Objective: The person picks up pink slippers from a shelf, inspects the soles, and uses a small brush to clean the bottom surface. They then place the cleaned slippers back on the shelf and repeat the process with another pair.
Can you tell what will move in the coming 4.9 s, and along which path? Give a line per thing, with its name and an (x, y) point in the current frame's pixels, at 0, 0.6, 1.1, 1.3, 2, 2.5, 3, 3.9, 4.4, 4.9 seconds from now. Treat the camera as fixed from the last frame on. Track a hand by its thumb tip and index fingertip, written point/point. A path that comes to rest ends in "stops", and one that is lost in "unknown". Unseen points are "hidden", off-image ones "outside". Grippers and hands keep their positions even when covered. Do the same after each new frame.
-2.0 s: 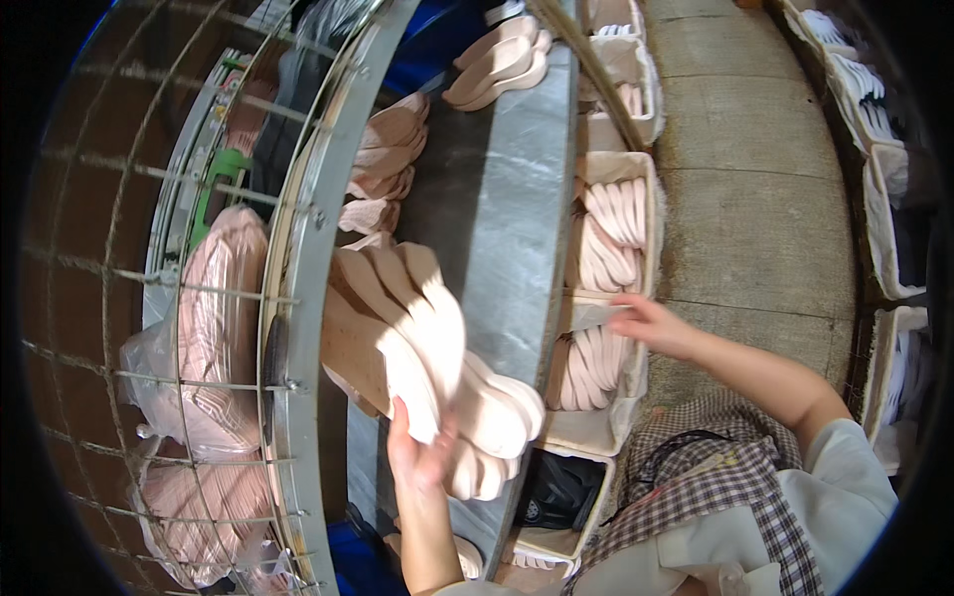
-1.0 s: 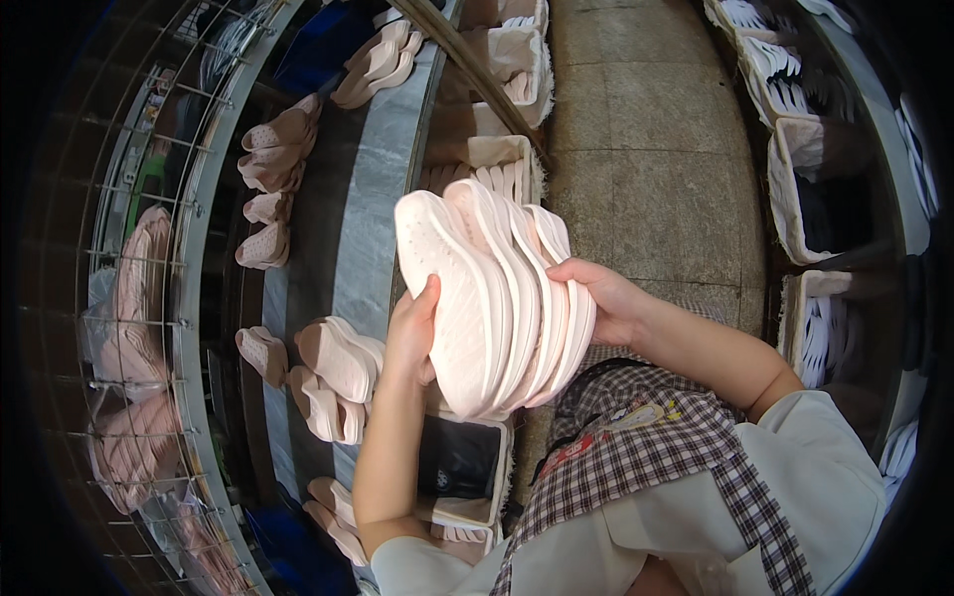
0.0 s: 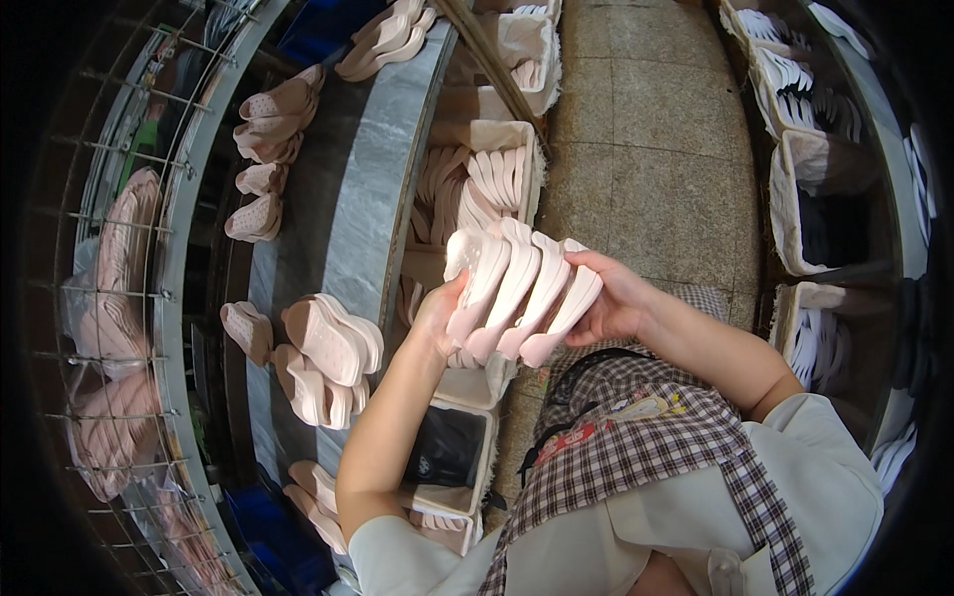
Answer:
stack of pink shoe soles: (517, 294) (521, 290) (510, 287) (499, 260) (465, 237) (448, 242) (444, 249) (491, 296) (485, 289) (475, 291)
left hand: (466, 266)/(494, 270) (467, 266)/(495, 267) (459, 269)/(488, 270) (451, 279)/(465, 257) unknown
right hand: (564, 258)/(540, 277) (565, 253)/(542, 273) (559, 253)/(538, 269) (558, 241)/(558, 232) (556, 284)/(550, 220) (565, 309)/(544, 227) (563, 315)/(542, 228) (569, 243)/(547, 229) (579, 254)/(522, 223) (575, 292)/(526, 239)

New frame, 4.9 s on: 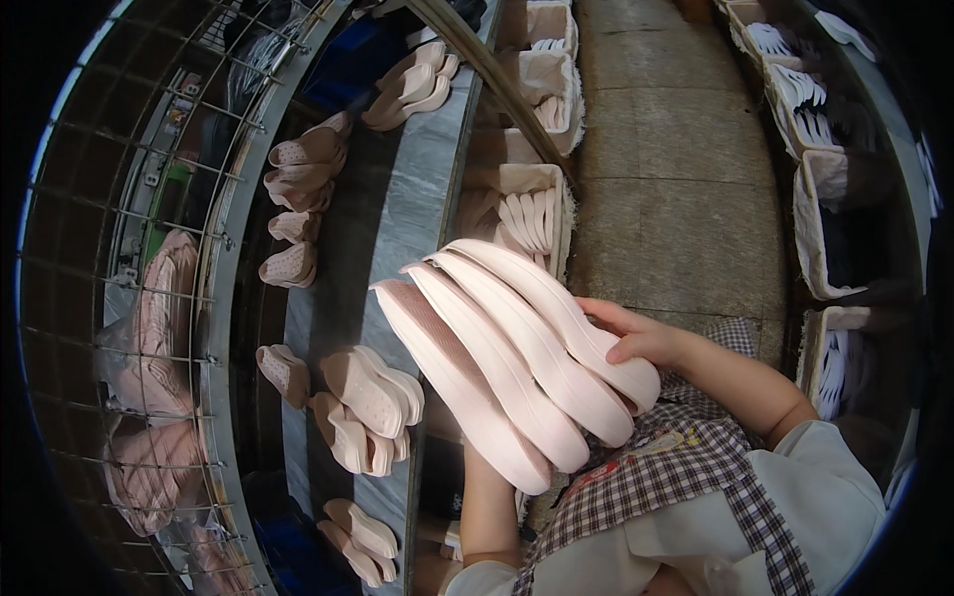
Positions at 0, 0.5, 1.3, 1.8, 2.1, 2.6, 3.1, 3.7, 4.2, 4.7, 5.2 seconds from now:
stack of pink shoe soles: (514, 358) (507, 364) (532, 358) (534, 353) (543, 365) (540, 380) (540, 389) (556, 372) (588, 395) (522, 369) (457, 381)
pink perforated shoe sole: (337, 435) (337, 435) (337, 435) (337, 435) (337, 435) (337, 435) (349, 439) (512, 367) (576, 414) (524, 398) (470, 376)
right hand: (609, 359)/(561, 302) (615, 380)/(570, 315) (625, 323)/(572, 290) (626, 337)/(572, 309) (610, 345)/(566, 320) (597, 357)/(562, 329) (553, 366)/(539, 357) (570, 356)/(561, 333) (592, 388)/(582, 356) (536, 396)/(545, 364) (467, 381)/(476, 369)

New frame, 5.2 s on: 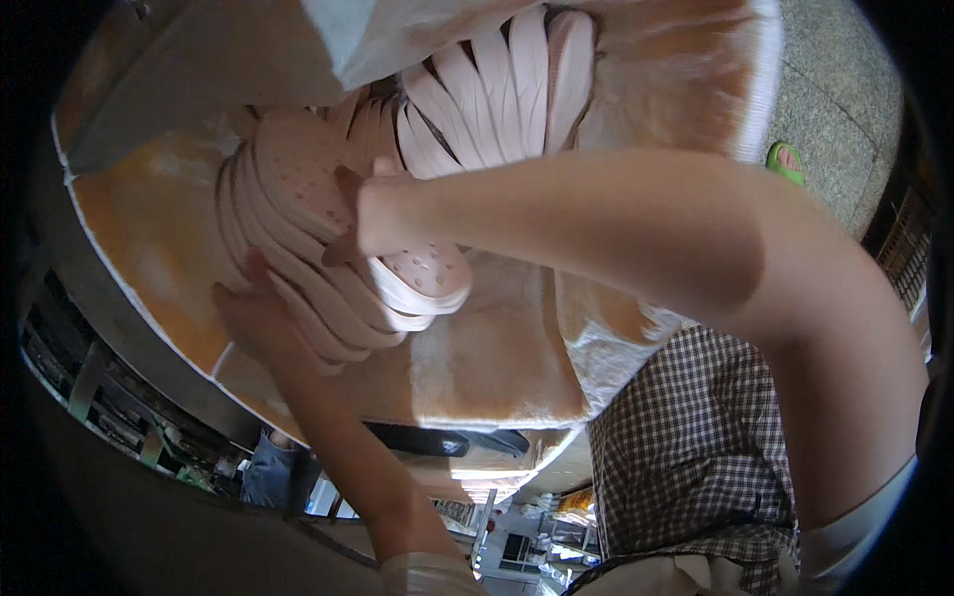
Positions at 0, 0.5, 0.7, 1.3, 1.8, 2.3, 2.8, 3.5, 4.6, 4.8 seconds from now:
stack of pink shoe soles: (313, 261) (272, 221) (271, 217) (283, 207) (224, 269) stops
pink perforated shoe sole: (350, 209) (304, 208) (301, 204) hidden hidden hidden hidden hidden hidden hidden
pink sole with ribbed tread: (92, 475) (92, 475) (92, 475) (92, 475) (92, 475) (92, 475) (107, 420) hidden hidden hidden
left hand: (253, 243)/(222, 281) (261, 216)/(209, 218) (281, 218)/(226, 213) (301, 229)/(257, 229) (752, 577)/outside unknown
right hand: (335, 263)/(356, 193) (317, 224)/(309, 209) (357, 228)/(346, 221) (427, 294)/(398, 280) (805, 495)/(790, 484) (891, 459)/(903, 402) (809, 555)/(840, 513) unknown

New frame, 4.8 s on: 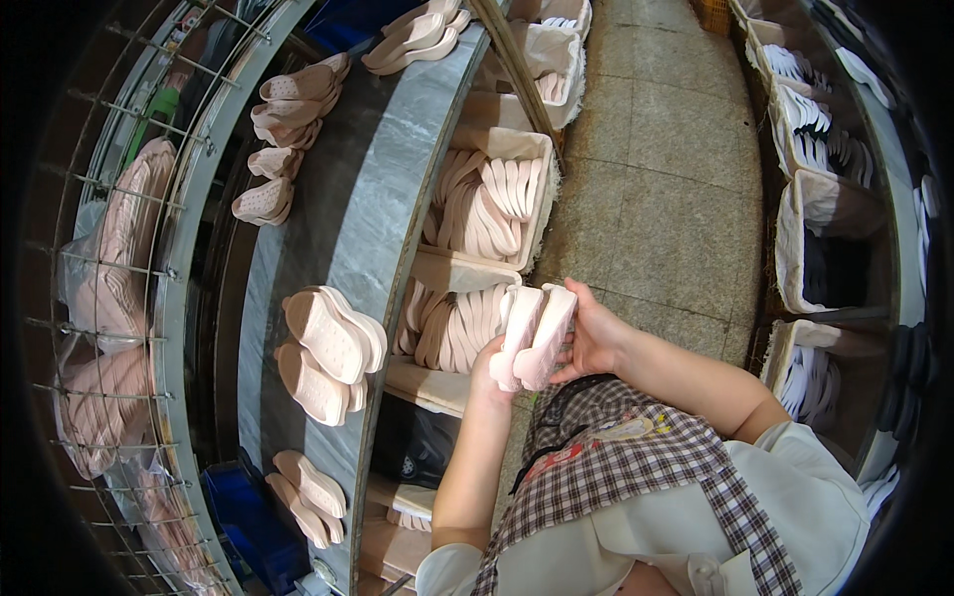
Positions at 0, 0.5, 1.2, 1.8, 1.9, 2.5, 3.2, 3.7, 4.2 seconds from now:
pink sole with ribbed tread: (513, 335) (486, 315) (474, 314) (469, 331) (469, 331) (443, 358) (445, 328) (438, 335) (412, 345)
pink perforated shoe sole: (546, 335) (526, 285) (519, 273) (517, 287) (517, 289) (503, 312) (491, 305) (479, 302) (566, 246)
left hand: (509, 324)/(523, 311) (473, 308)/(468, 277) (492, 313)/(469, 278) (469, 315)/(477, 287) (470, 315)/(478, 288) (485, 324)/(499, 293) (460, 317)/(476, 291) (455, 325)/(470, 299) (418, 355)/(430, 304)
right hand: (565, 278)/(533, 315) (550, 296)/(509, 279) (557, 344)/(529, 284) (567, 374)/(534, 303) (568, 377)/(535, 305) (571, 369)/(532, 316) (567, 335)/(534, 331) (544, 385)/(529, 330) (635, 250)/(576, 250)

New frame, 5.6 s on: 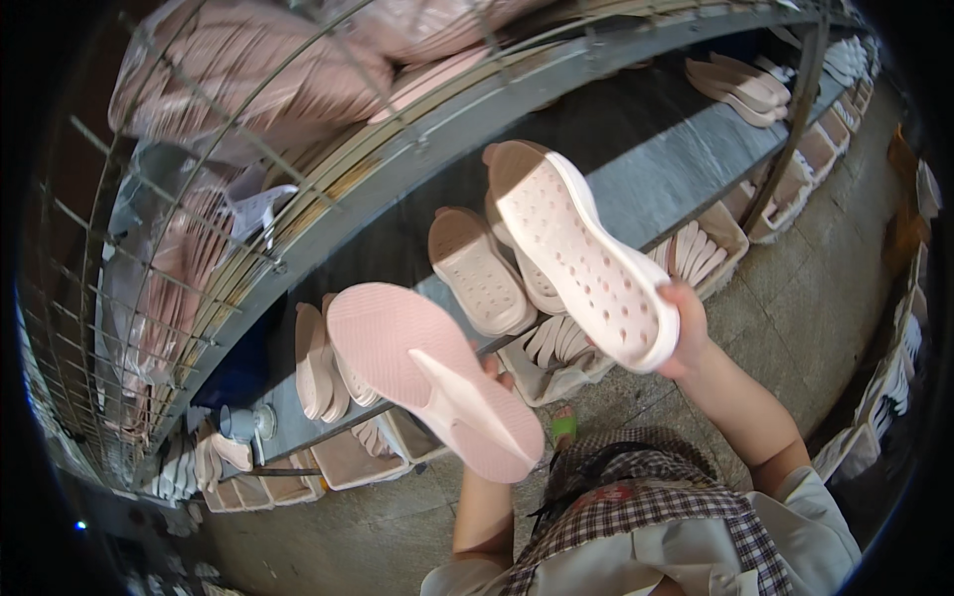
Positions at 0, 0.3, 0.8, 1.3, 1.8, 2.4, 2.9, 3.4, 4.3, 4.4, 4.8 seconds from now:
pink sole with ribbed tread: (435, 380) (386, 382) (363, 375) (374, 377) (419, 475) (328, 589) (302, 579) (268, 546) (252, 517) (253, 518) (246, 519)
pink perforated shoe sole: (578, 256) (478, 248) (463, 257) stops
small dark cleaning tool: hidden hidden hidden hidden hidden hidden (225, 463) (216, 468) (245, 407) (250, 409) (236, 398)
left hand: (449, 394)/(464, 345) (403, 394)/(401, 352) (374, 379)/(397, 341) (394, 376)/(419, 341) (386, 520)/(425, 449) outside/(319, 579) (297, 595)/(298, 576) (259, 556)/(265, 539) (240, 518)/(249, 505) stops
right hand: (654, 284)/(592, 263) (521, 236)/(480, 240) (495, 244)/(492, 249) (483, 336)/(480, 289) (481, 490)/(468, 467) (303, 512)/(306, 508) (236, 474)/(235, 466) (216, 467)/(220, 467) (247, 411)/(247, 406) (252, 412)/(253, 408) (236, 402)/(237, 395)

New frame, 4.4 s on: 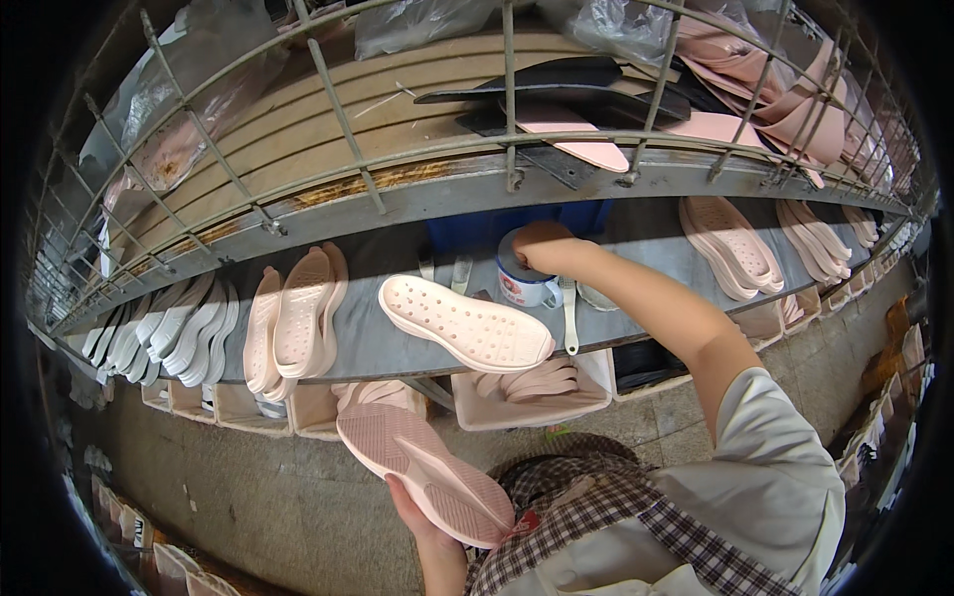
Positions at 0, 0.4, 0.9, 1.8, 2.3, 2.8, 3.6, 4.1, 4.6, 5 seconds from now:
pink sole with ribbed tread: (426, 472) (438, 477) (441, 486) (440, 492) (438, 492) (439, 491) (441, 489) stops
small dark cleaning tool: (522, 259) (538, 229) (464, 512) (457, 533) (459, 530) (470, 520) stops
left hand: (383, 477)/(412, 448) (389, 479)/(426, 444) (394, 498)/(442, 454) (398, 508)/(447, 461) (398, 508)/(446, 459) (400, 507)/(448, 460) stops
right hand: (529, 264)/(530, 260) (543, 233)/(538, 225) (476, 514)/(465, 503) (484, 530)/(471, 526) (487, 527)/(474, 523) (492, 516)/(477, 513) (489, 522)/(472, 521) stops

